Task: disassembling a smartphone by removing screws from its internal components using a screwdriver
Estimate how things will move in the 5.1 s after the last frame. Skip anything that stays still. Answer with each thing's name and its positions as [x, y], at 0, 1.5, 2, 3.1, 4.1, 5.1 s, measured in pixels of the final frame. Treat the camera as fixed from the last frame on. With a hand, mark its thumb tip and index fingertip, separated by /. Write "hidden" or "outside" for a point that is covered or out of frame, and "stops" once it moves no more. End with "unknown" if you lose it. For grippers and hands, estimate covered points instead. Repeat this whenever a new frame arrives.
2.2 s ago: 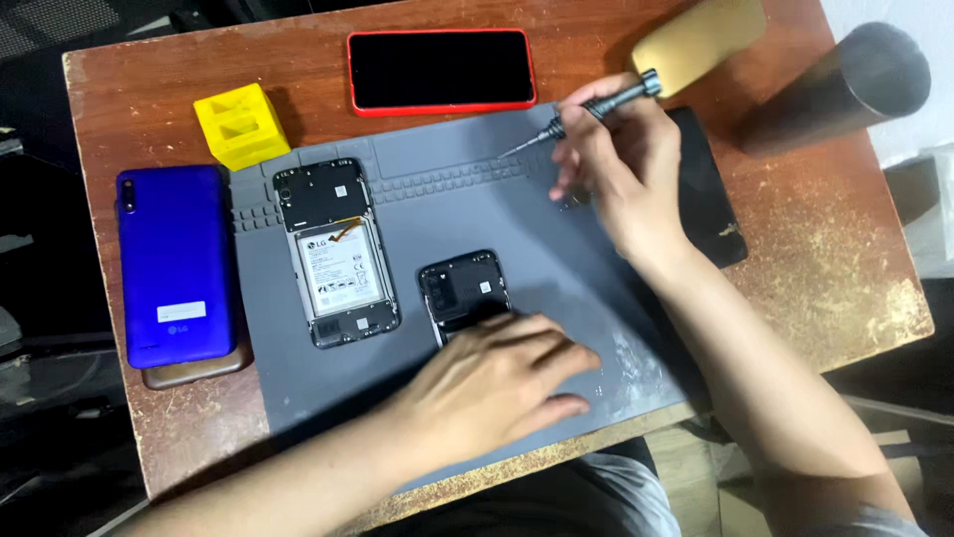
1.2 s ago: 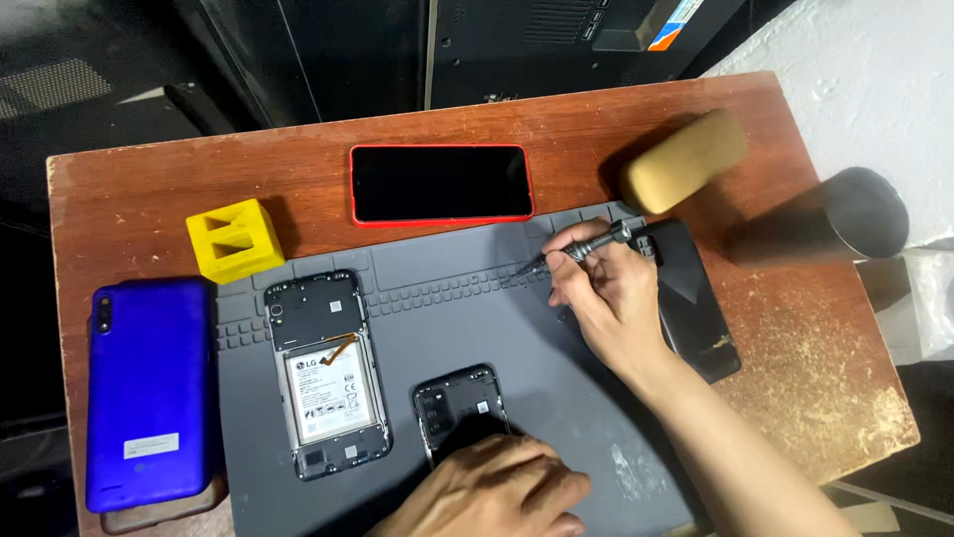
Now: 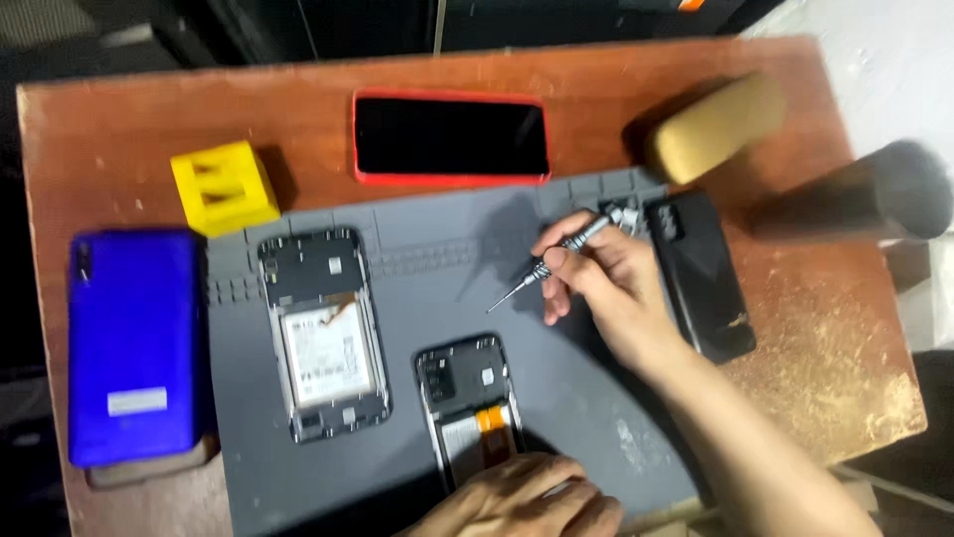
metal precision screwdriver: [555, 260] [487, 354] [495, 383] [494, 388] [563, 277] [584, 243]
left hand: [616, 516]/[596, 517] [577, 521]/[580, 524] [573, 520]/[575, 524] outside [480, 303]/[475, 296] [448, 309]/[445, 293]
right hand: [548, 255]/[540, 258] [475, 370]/[468, 360] [467, 404]/[469, 381] [468, 404]/[468, 387] [539, 282]/[536, 271] [562, 245]/[563, 244]

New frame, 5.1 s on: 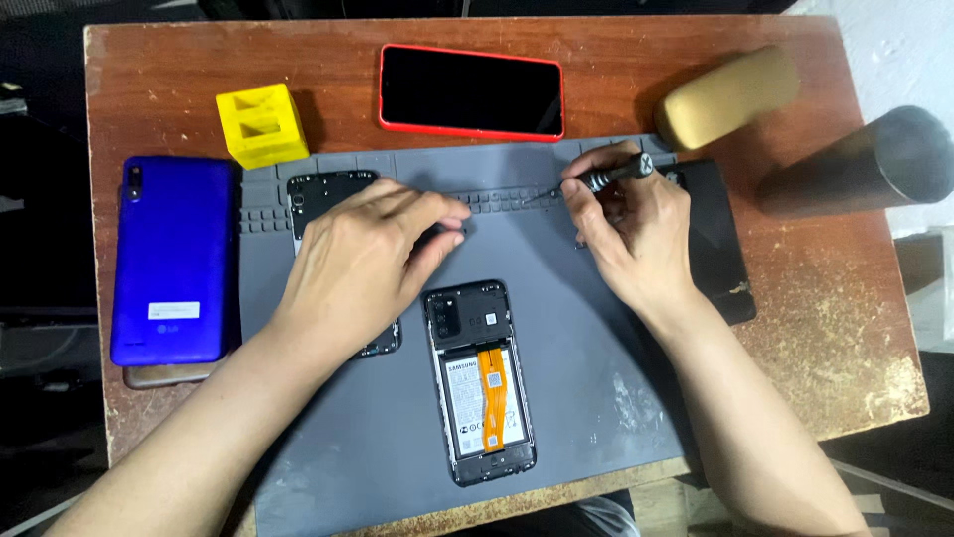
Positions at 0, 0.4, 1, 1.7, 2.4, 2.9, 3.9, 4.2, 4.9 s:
metal precision screwdriver: [590, 180] [580, 199] [502, 290] [496, 298] [498, 305] [497, 320] [473, 328] [445, 317] [476, 320]
left hand: [457, 235]/[455, 221] [441, 245]/[445, 230] [412, 331]/[429, 311] [420, 333]/[432, 322] [422, 342]/[431, 326] [418, 340]/[429, 326] [441, 349]/[436, 329] [430, 346]/[428, 328] [434, 346]/[444, 317]
right hand: [569, 181]/[570, 182] [566, 197]/[566, 231] [487, 302]/[482, 294] [480, 309]/[476, 302] [475, 318]/[473, 307] [470, 333]/[475, 316] [426, 342]/[455, 324] [440, 338]/[431, 316] [430, 355]/[457, 319]

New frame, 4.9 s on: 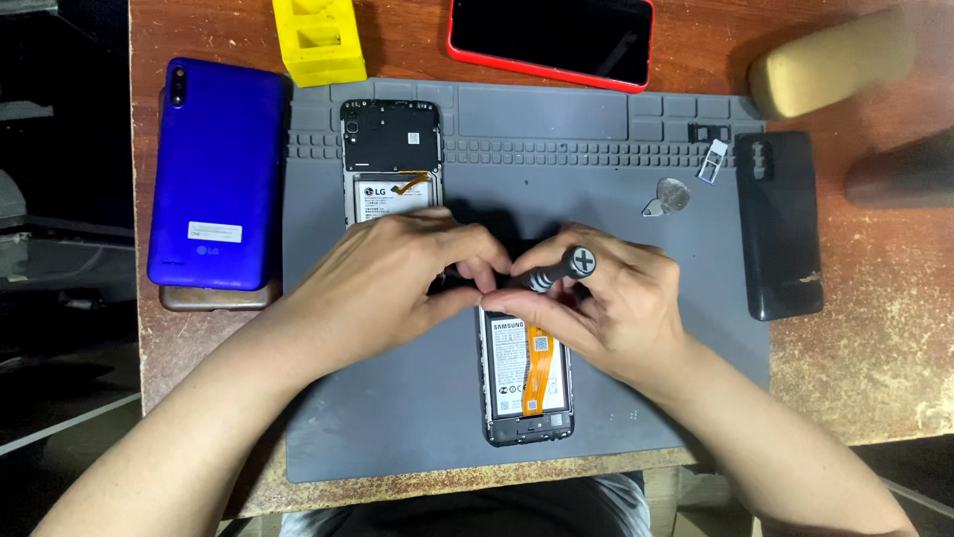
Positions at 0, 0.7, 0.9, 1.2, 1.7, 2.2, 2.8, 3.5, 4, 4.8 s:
metal precision screwdriver: [543, 277] [547, 291] [568, 275] [647, 195] [647, 166] [684, 131] [657, 139] [654, 215] [650, 286] [656, 286]
left hand: [485, 302]/[500, 272] [475, 300]/[498, 276] [469, 295]/[501, 273] [478, 262]/[496, 239] [486, 245]/[497, 222] [475, 251]/[502, 222] [477, 259]/[505, 235] [518, 268]/[535, 253] [535, 297]/[558, 288] [543, 301]/[570, 293]
right hand: [488, 309]/[522, 274] [493, 314]/[526, 279] [513, 296]/[550, 259] [618, 192]/[615, 194] [622, 172]/[616, 192] [662, 129]/[648, 203] [632, 144]/[618, 179] [642, 220]/[628, 205] [644, 290]/[634, 279] [645, 291]/[636, 283]

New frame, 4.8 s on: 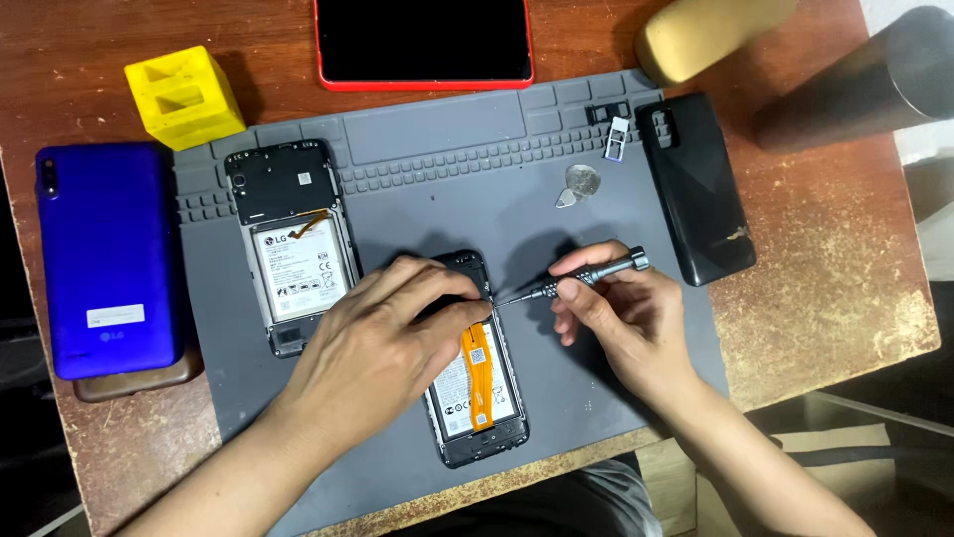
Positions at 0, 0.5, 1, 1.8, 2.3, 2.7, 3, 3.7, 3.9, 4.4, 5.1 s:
metal precision screwdriver: [574, 279] [575, 278] [573, 280] [573, 282] [571, 283] [572, 283] [573, 282] [582, 309] [581, 326] [582, 331] [570, 342]
left hand: [460, 319]/[484, 306] [464, 321]/[484, 308] [467, 316]/[486, 306] [485, 304]/[479, 305] [495, 313]/[489, 302] [491, 304]/[484, 302] stops
right hand: [563, 287]/[556, 280] [564, 285]/[557, 278] [566, 285]/[556, 278] [565, 289]/[555, 279] [564, 288]/[553, 278] [562, 290]/[552, 281] [560, 292]/[551, 288] [560, 330]/[561, 304] [555, 341]/[558, 316] [561, 343]/[564, 319] [547, 359]/[557, 330]

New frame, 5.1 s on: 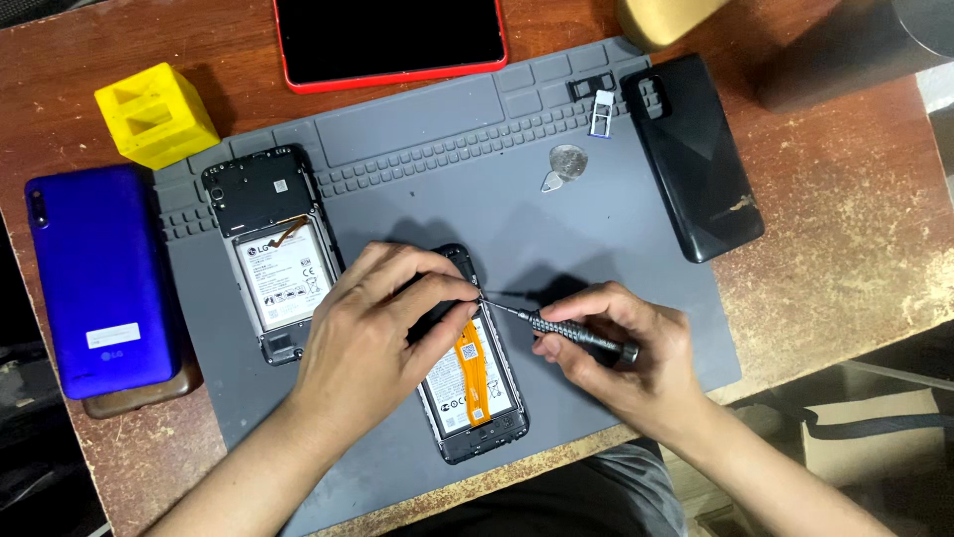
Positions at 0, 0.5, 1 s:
metal precision screwdriver: [562, 330] [557, 336] [549, 348]
right hand: [539, 348]/[547, 319] [540, 352]/[547, 328] [536, 366]/[538, 339]

